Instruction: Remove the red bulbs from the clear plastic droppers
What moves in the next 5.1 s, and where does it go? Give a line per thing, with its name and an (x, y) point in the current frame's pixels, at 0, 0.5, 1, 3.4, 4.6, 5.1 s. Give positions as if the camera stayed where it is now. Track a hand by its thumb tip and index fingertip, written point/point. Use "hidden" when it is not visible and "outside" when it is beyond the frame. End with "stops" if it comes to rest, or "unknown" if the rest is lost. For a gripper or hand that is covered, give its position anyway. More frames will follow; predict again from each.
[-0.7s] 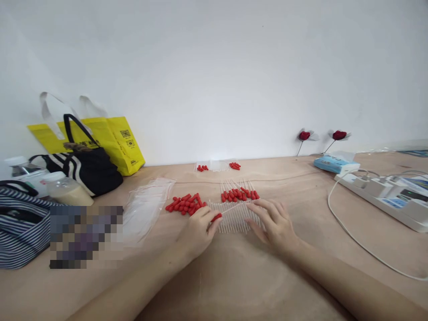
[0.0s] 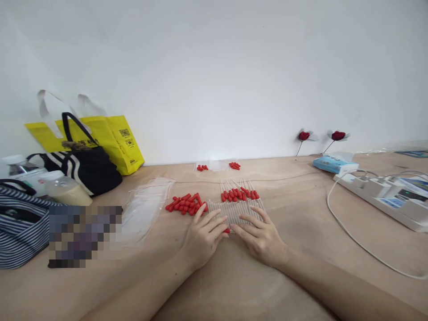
red rubber bulb: (227, 231) (225, 237) (186, 197) hidden hidden hidden
clear dropper tube: (235, 229) (234, 237) (265, 196) hidden hidden hidden
red rubber bulb: (256, 194) (256, 194) (256, 194) (261, 191) (227, 227) (225, 231)
clear dropper tube: hidden hidden hidden (256, 182) (235, 227) (233, 231)
left hand: (226, 231)/(230, 229) (218, 232)/(220, 235) (183, 203)/(186, 196) (181, 203)/(182, 204) (224, 228)/(230, 226) (220, 232)/(224, 233)
right hand: (243, 233)/(231, 229) (247, 236)/(237, 235) (269, 200)/(261, 196) (255, 181)/(253, 184) (241, 231)/(231, 226) (242, 234)/(232, 231)

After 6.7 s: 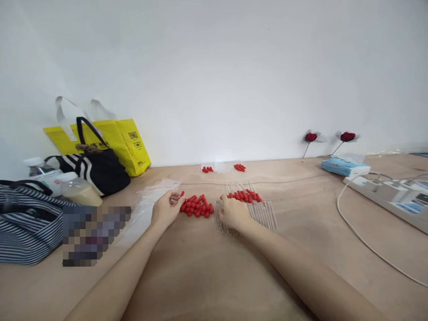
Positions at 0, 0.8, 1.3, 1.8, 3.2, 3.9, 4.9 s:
red rubber bulb: (258, 198) (258, 198) (252, 194) (226, 219) (228, 231) (185, 195) (183, 198)
clear dropper tube: hidden hidden (247, 181) (240, 213) (235, 231) (233, 199) hidden
left hand: (184, 198)/(180, 198) (186, 200)/(186, 201) (194, 207)/(194, 209) (230, 221)/(232, 216) (221, 231)/(227, 232) (184, 198)/(181, 193) (184, 194)/(183, 195)
right hand: (223, 211)/(223, 204) (247, 189)/(251, 191) (248, 184)/(247, 186) (234, 216)/(238, 215) (242, 231)/(237, 230) (236, 207)/(231, 204) (243, 193)/(242, 191)

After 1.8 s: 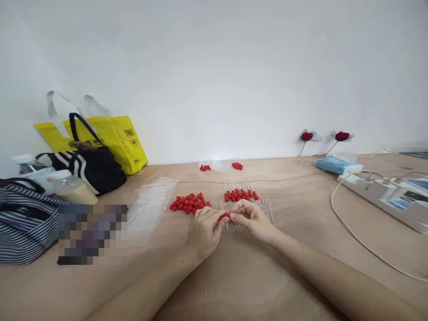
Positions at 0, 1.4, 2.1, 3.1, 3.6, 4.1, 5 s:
red rubber bulb: (224, 216) (226, 228) (183, 193) (180, 196) hidden hidden hidden
clear dropper tube: (237, 210) (232, 229) (230, 197) hidden hidden hidden hidden
red rubber bulb: (255, 195) (255, 195) (255, 195) (255, 196) (255, 196) (247, 204) (228, 221)
clear dropper tube: hidden hidden hidden hidden hidden (257, 192) (236, 220)
left hand: (227, 219)/(230, 213) (219, 229)/(225, 230) (181, 196)/(179, 192) (182, 192)/(181, 193) (185, 196)/(186, 197) (220, 216)/(221, 213) (227, 221)/(231, 217)
right hand: (232, 214)/(236, 213) (239, 228)/(235, 227) (233, 204)/(229, 202) (240, 191)/(239, 189) (249, 191)/(248, 191) (248, 193)/(250, 194) (238, 221)/(232, 216)

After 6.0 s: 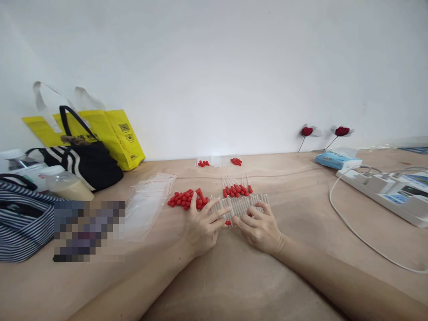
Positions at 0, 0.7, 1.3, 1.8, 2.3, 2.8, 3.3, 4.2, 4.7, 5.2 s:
red rubber bulb: (228, 223) (216, 217) (207, 204) (208, 205) (194, 199) hidden hidden hidden hidden hidden
clear dropper tube: (235, 222) (245, 208) (234, 197) (248, 185) (260, 204) hidden hidden hidden hidden hidden
red rubber bulb: (249, 189) (249, 189) (249, 189) (249, 189) (249, 189) (249, 189) (249, 189) (230, 204) (227, 216) (229, 221)
clear dropper tube: hidden hidden hidden hidden (247, 180) (247, 180) (246, 180) (240, 192) (235, 215) (236, 219)
left hand: (225, 222)/(228, 224) (215, 218)/(218, 216) (206, 209)/(210, 201) (205, 208)/(206, 207) (197, 196)/(194, 195) (201, 199)/(199, 196) (200, 200)/(199, 198) (226, 212)/(226, 202) (227, 217)/(229, 214) (227, 220)/(231, 220)
right hand: (240, 222)/(234, 219) (247, 207)/(243, 205) (238, 202)/(230, 199) (248, 197)/(242, 195) (265, 199)/(258, 193) (261, 189)/(259, 188) (248, 187)/(251, 190) (232, 199)/(234, 198) (239, 217)/(233, 215) (240, 221)/(234, 221)

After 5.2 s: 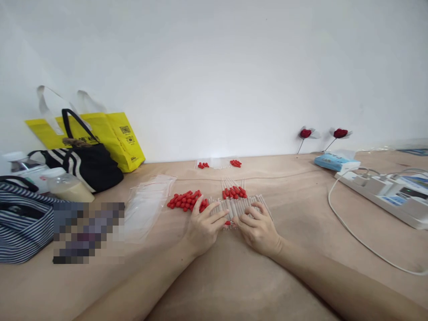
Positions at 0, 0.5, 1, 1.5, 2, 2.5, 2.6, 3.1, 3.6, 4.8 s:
red rubber bulb: (227, 223) (205, 210) (169, 209) (173, 212) stops
clear dropper tube: (235, 221) (238, 216) (244, 191) (241, 204) hidden hidden hidden hidden hidden hidden
red rubber bulb: (244, 193) (244, 193) (244, 194) (243, 194) (243, 195) (239, 191) (241, 192) (231, 200) (226, 217) (228, 223)
clear dropper tube: hidden hidden hidden hidden (239, 185) (236, 184) (237, 184) (240, 188) (233, 217) (234, 222)
left hand: (226, 222)/(230, 222) (204, 210)/(207, 210) (169, 213)/(170, 211) (170, 216)/(169, 211) (202, 213)/(199, 215) (212, 219)/(212, 222) (214, 216)/(214, 220) (232, 199)/(230, 203) (223, 219)/(226, 216) (219, 224)/(230, 224)
right hand: (239, 223)/(233, 222) (243, 218)/(237, 215) (249, 197)/(244, 198) (244, 207)/(241, 200) (240, 189)/(242, 190) (237, 188)/(239, 194) (238, 187)/(240, 195) (235, 205)/(234, 210) (239, 219)/(233, 215) (242, 223)/(234, 222)

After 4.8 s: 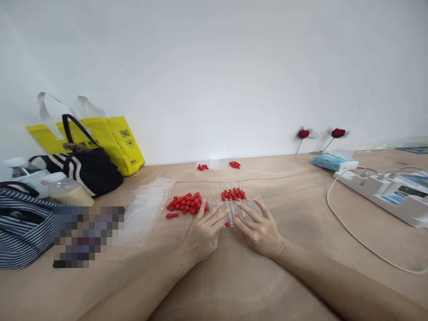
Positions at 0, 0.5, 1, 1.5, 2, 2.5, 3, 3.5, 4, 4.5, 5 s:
red rubber bulb: (227, 225) (215, 218) (179, 215) (177, 219) (178, 217) (177, 220) stops
clear dropper tube: (233, 224) (244, 210) (248, 200) (248, 203) hidden hidden hidden hidden hidden hidden hidden
red rubber bulb: hidden hidden hidden hidden (242, 195) (242, 194) (222, 217) (230, 224) (230, 229) (228, 230) (226, 229)
clear dropper tube: hidden hidden hidden hidden hidden (240, 184) (233, 211) (236, 224) (237, 228) (235, 230) (233, 229)
left hand: (218, 225)/(229, 226) (211, 218)/(215, 217) (173, 218)/(179, 216) (172, 221)/(170, 217) (176, 219)/(171, 217) (189, 210)/(184, 213) (221, 220)/(225, 212) (227, 224)/(231, 222) (228, 229)/(231, 228) (223, 229)/(229, 230) (217, 227)/(226, 228)
right hand: (241, 224)/(233, 223) (248, 210)/(243, 209) (252, 203)/(247, 197) (247, 204)/(244, 197) (241, 190)/(245, 191) (237, 187)/(238, 188) (225, 216)/(227, 215) (241, 225)/(233, 221) (243, 229)/(233, 228) stops

